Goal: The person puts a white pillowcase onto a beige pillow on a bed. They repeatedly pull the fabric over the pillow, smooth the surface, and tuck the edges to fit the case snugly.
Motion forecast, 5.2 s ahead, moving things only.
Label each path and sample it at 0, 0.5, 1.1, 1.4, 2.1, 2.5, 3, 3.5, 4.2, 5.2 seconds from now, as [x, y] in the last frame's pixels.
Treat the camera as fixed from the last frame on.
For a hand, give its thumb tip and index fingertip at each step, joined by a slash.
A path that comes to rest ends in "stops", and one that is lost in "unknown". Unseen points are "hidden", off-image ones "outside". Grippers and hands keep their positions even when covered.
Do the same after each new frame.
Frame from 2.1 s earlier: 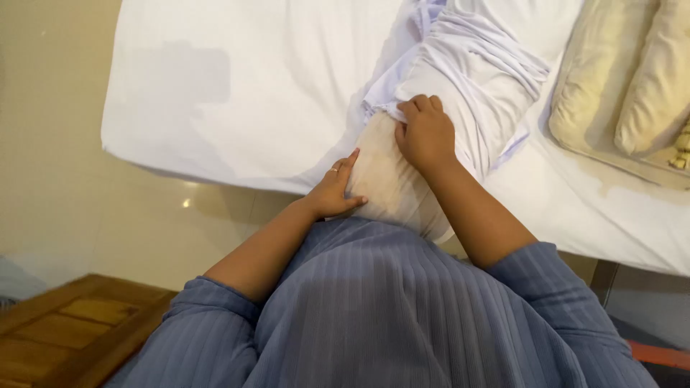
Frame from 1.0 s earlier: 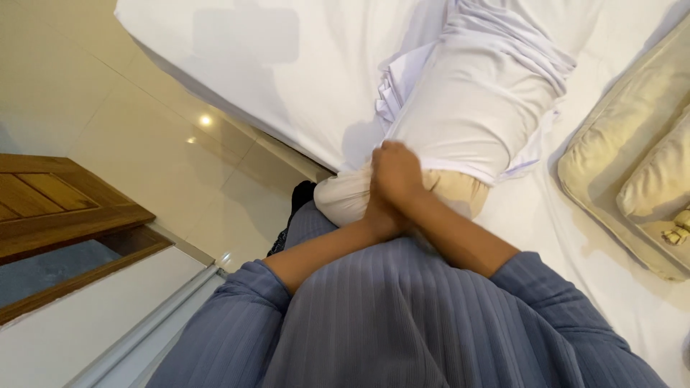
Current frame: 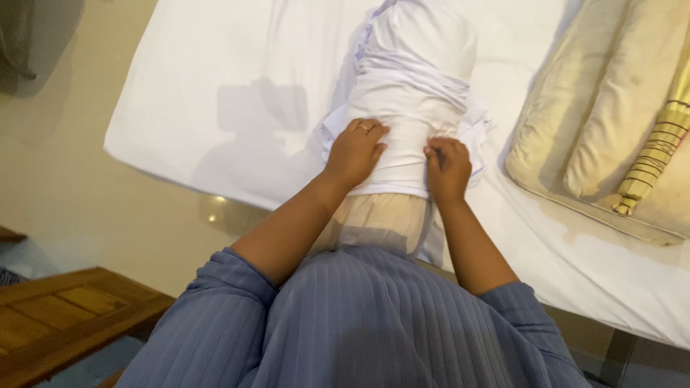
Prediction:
white pillowcase: [410, 102] [418, 105] [417, 95] [414, 101] [407, 102] [411, 98] [418, 101] [418, 104] [410, 102] [412, 119]
left hand: [382, 147]/[387, 132] [375, 176]/[374, 179] [370, 126]/[376, 112] [378, 109]/[377, 106] [361, 160]/[359, 159] [355, 135]/[354, 136] [393, 99]/[393, 97] [383, 133]/[381, 131] [357, 145]/[356, 146] [379, 58]/[382, 51]
right hand: [426, 149]/[429, 148] [426, 171]/[428, 175] [448, 141]/[453, 131] [448, 135]/[446, 137] [440, 158]/[439, 158] [445, 160]/[438, 160] [455, 135]/[455, 136] [453, 129]/[455, 130] [439, 150]/[439, 152] [472, 97]/[471, 91]

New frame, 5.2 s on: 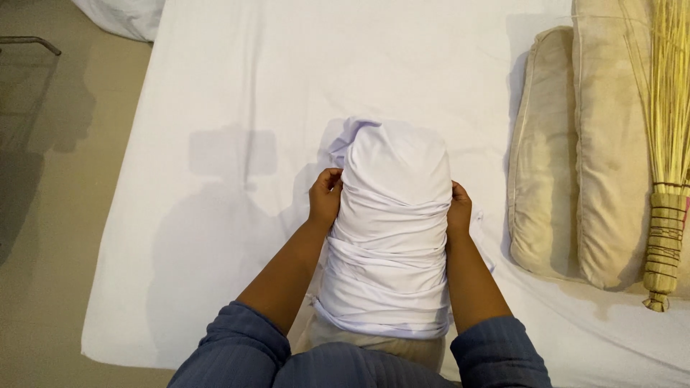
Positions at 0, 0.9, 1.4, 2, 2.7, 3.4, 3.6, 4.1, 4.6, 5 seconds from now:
beige bolster pillow: [379, 341] [373, 372] [376, 366] [375, 378] [381, 372] outside outside [384, 363] [389, 376] [385, 370]
white pillowcase: [390, 226] [415, 249] [416, 238] [424, 265] [416, 260] [419, 276] [413, 269] [413, 243] [415, 251] [398, 229]
left hand: [342, 180]/[344, 173] [346, 242]/[351, 237] [342, 254]/[347, 237] [364, 299]/[366, 295] [398, 222]/[396, 217] [370, 272]/[370, 270] [372, 285]/[374, 281] [336, 331]/[332, 298] outside/[337, 331] [345, 382]/[312, 318]
right hand: [445, 188]/[442, 182] [468, 230]/[467, 222] [472, 269]/[477, 254] [474, 310]/[466, 312] [469, 229]/[469, 231] [446, 292]/[448, 295] [444, 291]/[445, 292] [450, 319]/[466, 288] outside/[446, 361] [435, 366]/[461, 326]

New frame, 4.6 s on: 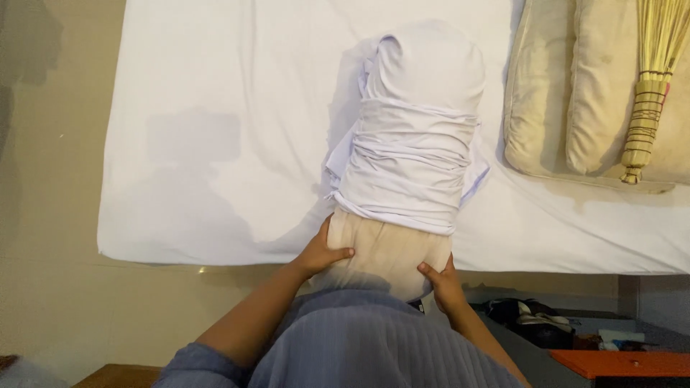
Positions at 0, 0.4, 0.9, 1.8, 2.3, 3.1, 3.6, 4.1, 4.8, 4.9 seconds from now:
beige bolster pillow: [388, 250] [386, 227] [372, 189] [368, 181] [364, 195] [356, 193] [371, 195] [386, 199] stops
white pillowcase: [412, 131] [397, 85] [373, 41] [376, 73] [394, 90] [371, 62] [379, 74] [378, 89] [382, 76] [383, 74]
left hand: [361, 251]/[338, 212] [350, 226]/[315, 186] [329, 165]/[310, 149] [411, 212]/[416, 188] [399, 211]/[406, 187] [385, 234]/[387, 192] [388, 239]/[384, 206] [383, 231]/[383, 207] [372, 156]/[376, 146] [373, 155]/[375, 141]
right hand: [416, 266]/[440, 243] [432, 222]/[456, 193] [418, 166]/[432, 147] [430, 146]/[432, 141] [419, 194]/[420, 192] [343, 127]/[334, 112] [331, 149]/[335, 147] [323, 191]/[326, 188] [427, 158]/[422, 147] [424, 154]/[421, 149]

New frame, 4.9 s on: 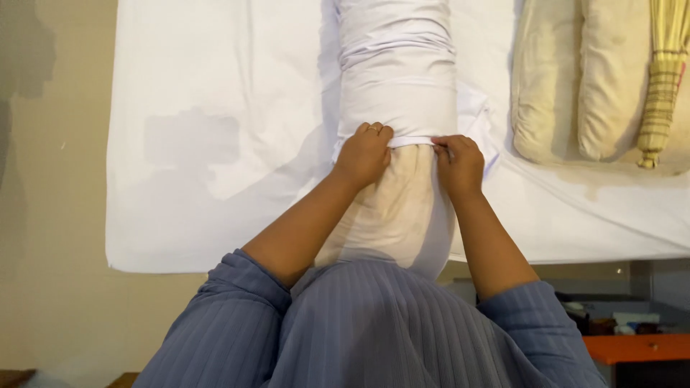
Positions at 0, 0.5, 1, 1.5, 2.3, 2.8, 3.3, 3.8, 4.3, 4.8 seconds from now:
beige bolster pillow: [397, 198] [403, 228] [397, 214] [395, 219] [391, 204] [393, 209] [391, 214] [395, 205] [389, 212] [392, 206]
white pillowcase: [397, 70] [410, 85] [412, 69] [412, 73] [398, 55] [399, 59] [400, 66] [402, 63] [396, 63] [390, 65]
left hand: [386, 151]/[388, 137] [381, 199]/[386, 199] [384, 129]/[386, 110] [373, 130]/[369, 129] [377, 130]/[376, 128] [396, 120]/[400, 105] [398, 148]/[394, 140] [379, 123]/[379, 121] [449, 55]/[455, 39] [414, 50]/[414, 25]
right hand: [436, 149]/[434, 144] [436, 183]/[435, 184] [448, 130]/[450, 117] [445, 148]/[443, 145] [418, 108]/[420, 103] [417, 133]/[420, 133] [419, 145]/[419, 147] [452, 115]/[443, 107] [435, 109]/[437, 104] [422, 98]/[423, 92]

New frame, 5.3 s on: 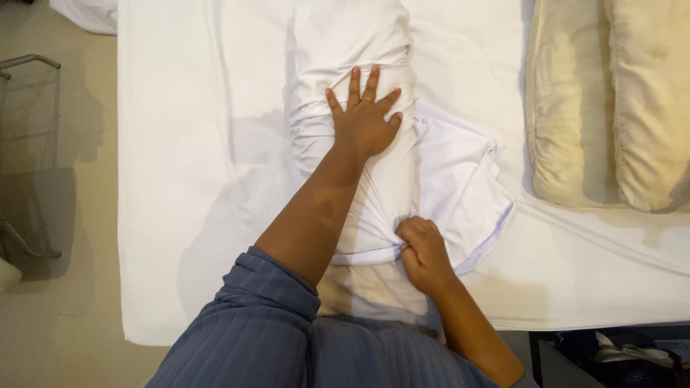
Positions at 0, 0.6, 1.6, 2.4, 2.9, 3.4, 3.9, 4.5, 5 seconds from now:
beige bolster pillow: [367, 287] [376, 280] [376, 274] [366, 278] [382, 285] [371, 280] [374, 280] [375, 286] [373, 300]
white pillowcase: [356, 129] [349, 125] [333, 126] [344, 129] [341, 137] [340, 131] [351, 135] [349, 141] [356, 159]
left hand: [399, 116]/[393, 90] [364, 218]/[377, 190] [326, 249]/[336, 244] [318, 156]/[318, 159] [337, 218]/[335, 224] [321, 176]/[319, 169] [347, 144]/[346, 146] [338, 247]/[341, 222] [345, 253]/[347, 245]
right hand: [409, 251]/[400, 245] [444, 206]/[438, 205] [329, 129]/[325, 107] [321, 124]/[322, 107] [332, 141]/[326, 115] [398, 133]/[388, 112] [420, 152]/[417, 152] [432, 232]/[432, 204] [435, 242]/[432, 240]

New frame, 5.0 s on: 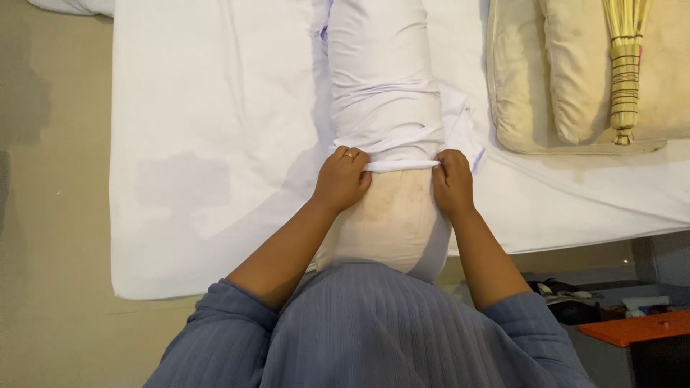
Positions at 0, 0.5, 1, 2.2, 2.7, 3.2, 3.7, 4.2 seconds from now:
beige bolster pillow: [388, 213] [383, 249] [391, 221] [367, 137] [357, 155] [337, 147] [333, 112] [333, 112]
white pillowcase: [384, 84] [398, 114] [399, 93] outside outside outside outside outside
left hand: [367, 171]/[369, 163] [363, 211]/[358, 211] [353, 229]/[327, 198] [343, 204]/[312, 162] [360, 276]/[345, 237] [291, 264]/[311, 256] [299, 109]/[305, 100] [292, 76]/[283, 64]
right hand: [437, 165]/[434, 164] [423, 207]/[436, 219] [429, 246]/[449, 229] [423, 179]/[438, 166] [389, 262]/[412, 209] [403, 257]/[401, 216] [385, 110]/[384, 101] [364, 66]/[363, 58]

